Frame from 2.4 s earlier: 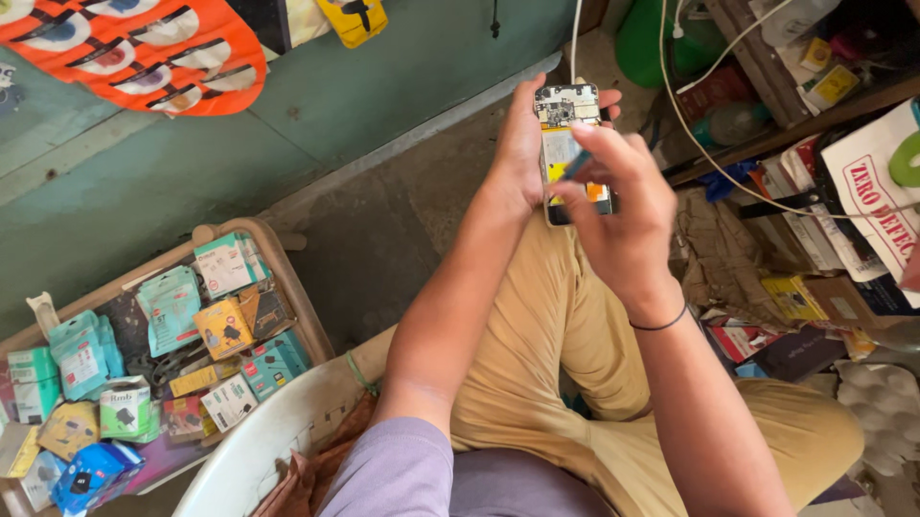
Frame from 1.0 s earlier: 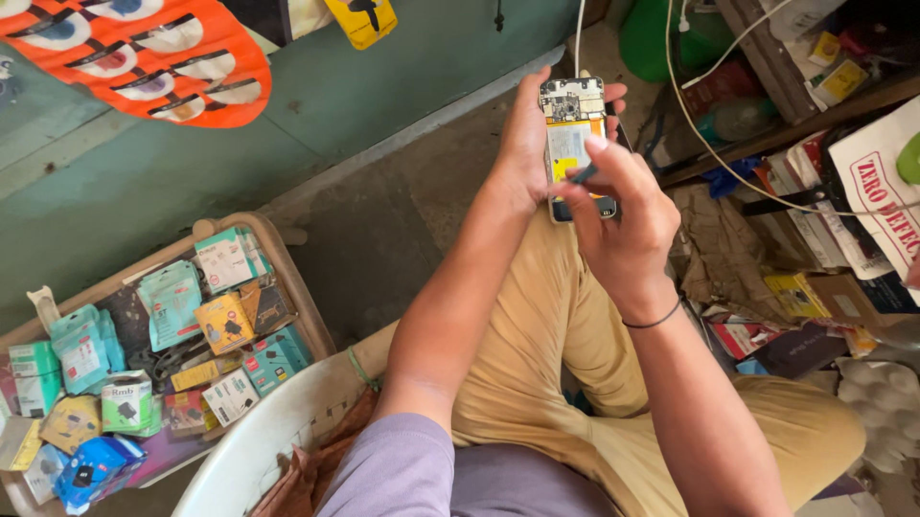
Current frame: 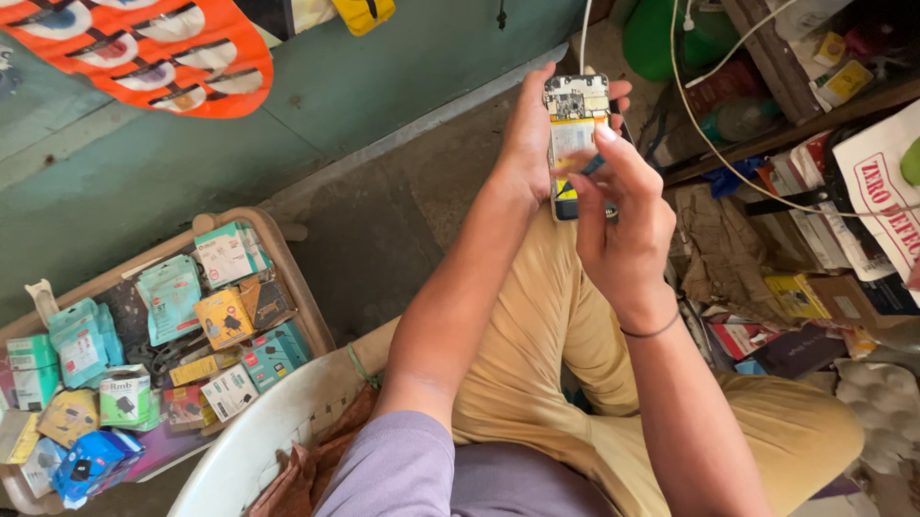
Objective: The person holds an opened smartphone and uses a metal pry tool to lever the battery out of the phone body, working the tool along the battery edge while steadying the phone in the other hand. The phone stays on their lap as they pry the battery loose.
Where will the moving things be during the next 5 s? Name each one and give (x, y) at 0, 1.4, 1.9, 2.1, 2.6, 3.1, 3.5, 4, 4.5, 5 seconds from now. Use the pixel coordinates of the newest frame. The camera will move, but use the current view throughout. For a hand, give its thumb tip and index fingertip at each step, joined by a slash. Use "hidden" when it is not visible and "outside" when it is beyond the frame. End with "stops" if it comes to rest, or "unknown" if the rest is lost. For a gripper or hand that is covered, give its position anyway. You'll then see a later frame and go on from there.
blue screwdriver: (589, 167) (596, 181) (594, 184) (594, 182) (600, 176) (619, 164) (632, 164) (633, 166) (587, 189) (585, 182)
right hand: (579, 172)/(610, 127) (585, 191)/(624, 156) (561, 188)/(619, 157) (577, 183)/(620, 149) (579, 186)/(628, 154) (593, 178)/(674, 130) (604, 176)/(690, 134) (603, 180)/(686, 138) (575, 196)/(608, 167) (578, 187)/(602, 153)

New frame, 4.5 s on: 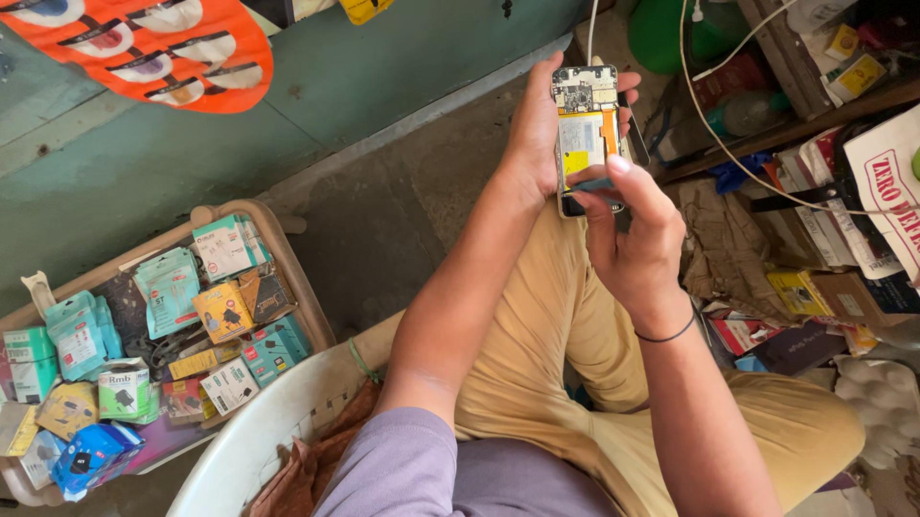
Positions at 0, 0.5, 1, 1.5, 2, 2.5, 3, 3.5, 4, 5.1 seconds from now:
blue screwdriver: (594, 184) (592, 177) (593, 182) (600, 177) (764, 156) (706, 137) (694, 157) (684, 162) (657, 155) (654, 136)
white charging cable: (592, 32) (594, 30) (594, 29) (593, 32) (609, 249) (603, 267) stops
right hand: (580, 191)/(616, 162) (584, 182)/(610, 148) (591, 186)/(618, 160) (593, 178)/(631, 153) (699, 182)/(849, 145) (675, 142)/(788, 119) (664, 163)/(764, 143) (658, 171)/(749, 145) (629, 164)/(694, 133) (651, 141)/(680, 103)

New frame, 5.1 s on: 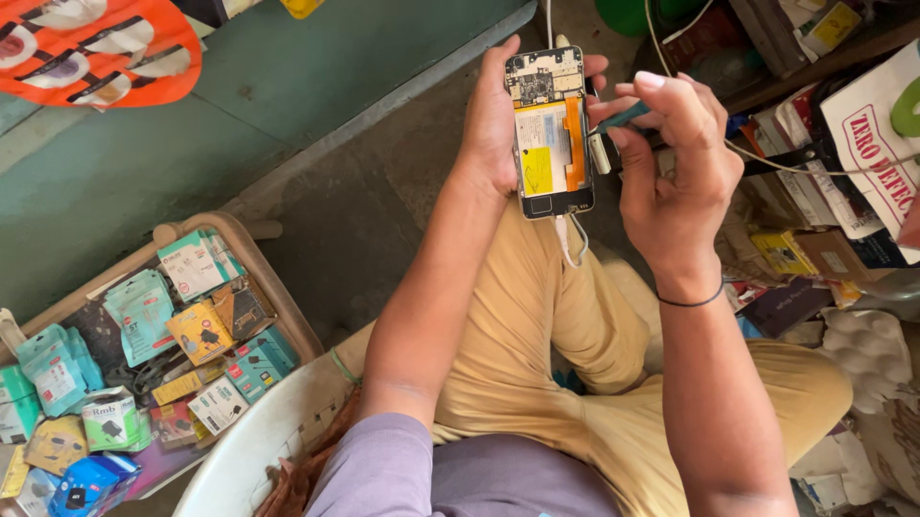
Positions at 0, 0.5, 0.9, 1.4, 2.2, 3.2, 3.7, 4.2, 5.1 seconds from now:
opened smartphone: (549, 132) (551, 132) (548, 132) (549, 132) (553, 133) (559, 138) (562, 140) (561, 133) (533, 113)
blue screwdriver: (621, 118) (632, 101) (632, 100) (627, 99) (627, 111) (630, 108) (613, 120) (639, 193) (595, 299)
curved metal tweezers: hidden hidden hidden hidden hidden hidden hidden (613, 130) (586, 93)
white charging cable: (581, 253) (585, 252) (584, 254) (584, 252) (585, 252) (587, 250) (589, 247) (586, 238) (590, 228)
cream phone back cover: (599, 154) (601, 153) (600, 153) (599, 153) (603, 154) (602, 163) (599, 161) (604, 152) (590, 115)
left hand: (509, 37)/(590, 57) (515, 37)/(600, 59) (512, 38)/(597, 59) (509, 38)/(592, 60) (516, 40)/(598, 61) (528, 37)/(613, 72) (531, 35)/(612, 69) (521, 35)/(610, 62) (474, 41)/(560, 32)
right hand: (620, 121)/(645, 81) (625, 104)/(662, 53) (615, 110)/(658, 52) (603, 112)/(660, 55) (612, 116)/(655, 74) (601, 113)/(619, 101) (603, 124)/(604, 110) (588, 179)/(619, 190) (562, 286)/(572, 286)

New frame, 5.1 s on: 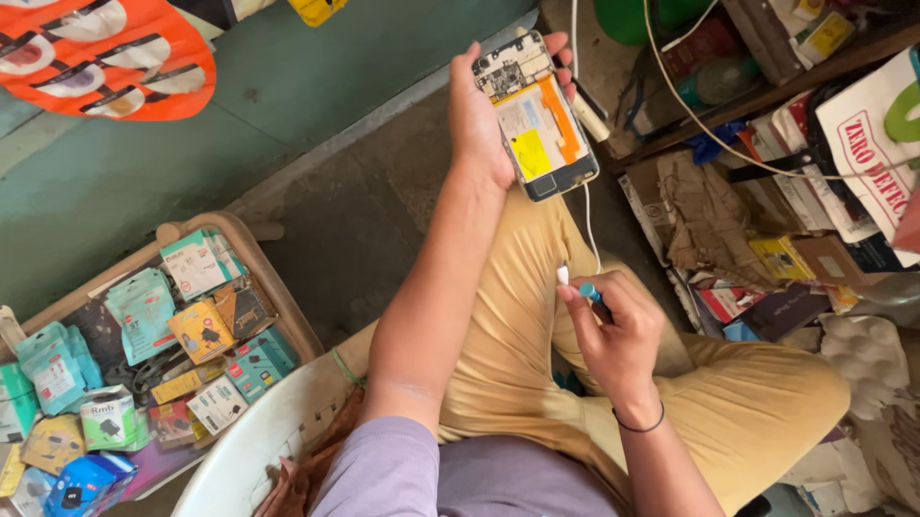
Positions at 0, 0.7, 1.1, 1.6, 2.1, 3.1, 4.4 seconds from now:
opened smartphone: (535, 116) (535, 119) (552, 138) (562, 155) (551, 138) (549, 135) (522, 123)
blue screwdriver: (595, 300) (319, 365) (697, 201) (649, 147) (800, 265) (720, 293) (620, 308)
curved metal tweezers: (586, 98) (581, 84) (605, 106) (622, 107) (681, 214) (636, 202) (595, 190)
white charging cable: (591, 230) (514, 278) (508, 269) (509, 276) (505, 275) (501, 281) (492, 279)
cream phone back cover: (591, 119) (594, 110) (618, 137) (623, 147) (618, 143) (569, 183) (549, 167)
left hand: (477, 46)/(562, 38) (480, 56)/(546, 34) (502, 74)/(579, 51) (492, 64)/(604, 77) (480, 79)/(557, 67) (470, 87)/(563, 77) (437, 97)/(519, 71)
right hand: (563, 286)/(572, 287) (331, 372)/(307, 327) (633, 162)/(654, 152) (656, 122)/(638, 114) (723, 225)/(748, 243) (664, 226)/(690, 235) (598, 217)/(608, 204)

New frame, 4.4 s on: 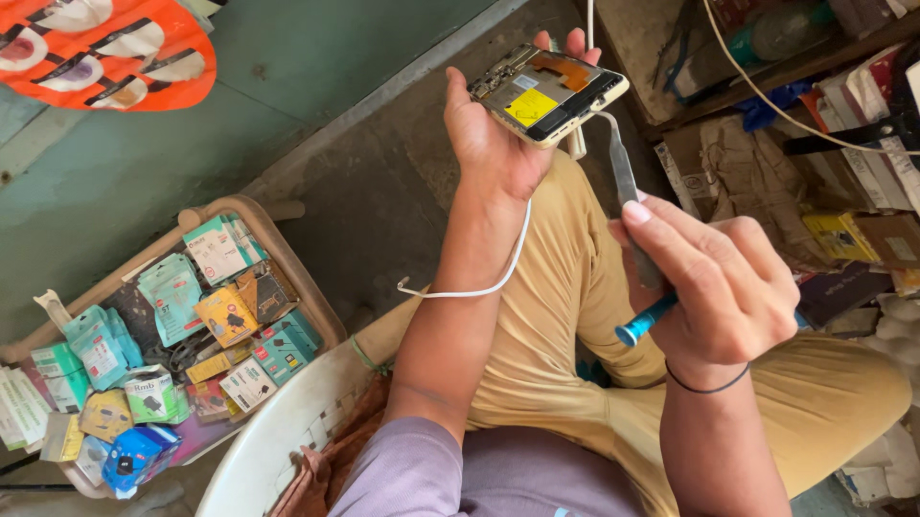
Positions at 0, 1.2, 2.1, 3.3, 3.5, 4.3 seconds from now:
blue screwdriver: (650, 317) (685, 314) (640, 333) (671, 322) (655, 327) (648, 328)
curved metal tweezers: (625, 184) (645, 178) (618, 191) (640, 178) (627, 171) (620, 187)
right hand: (628, 213)/(639, 202) (659, 194)/(669, 201) (639, 211)/(627, 213) (627, 210)/(633, 198) (648, 200)/(637, 205) (633, 216)/(625, 211)

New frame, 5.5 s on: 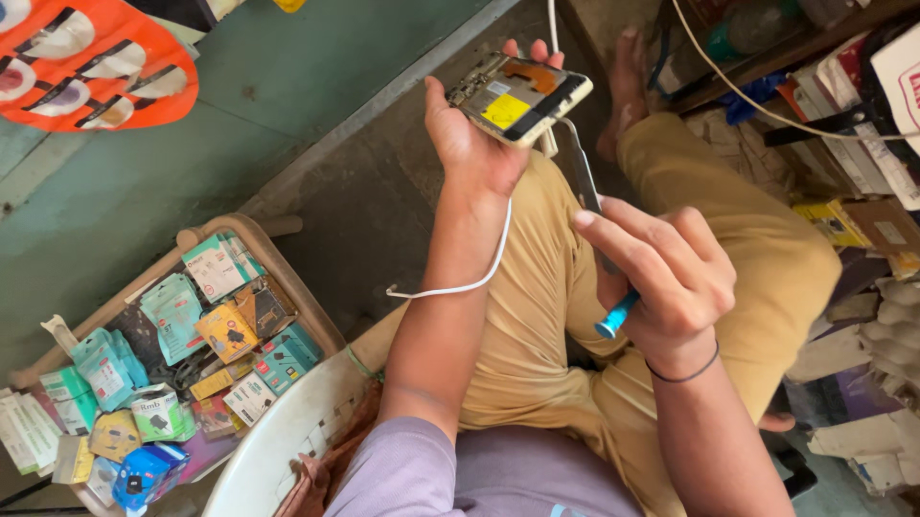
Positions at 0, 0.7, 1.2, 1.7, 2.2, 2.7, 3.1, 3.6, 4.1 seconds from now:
blue screwdriver: (620, 313) (604, 320) (600, 324) (608, 327) (606, 338) (617, 339) (588, 348) (596, 351) (621, 338)
curved metal tweezers: (584, 181) (576, 193) (576, 195) (582, 195) (575, 203) (591, 190) (567, 209) (576, 202) (593, 195)
right hand: (609, 219)/(587, 207) (597, 236)/(574, 220) (601, 245)/(573, 222) (601, 245)/(583, 224) (592, 249)/(577, 232) (599, 236)/(596, 223) (569, 282)/(570, 250) (571, 266)/(570, 240) (601, 228)/(597, 222)

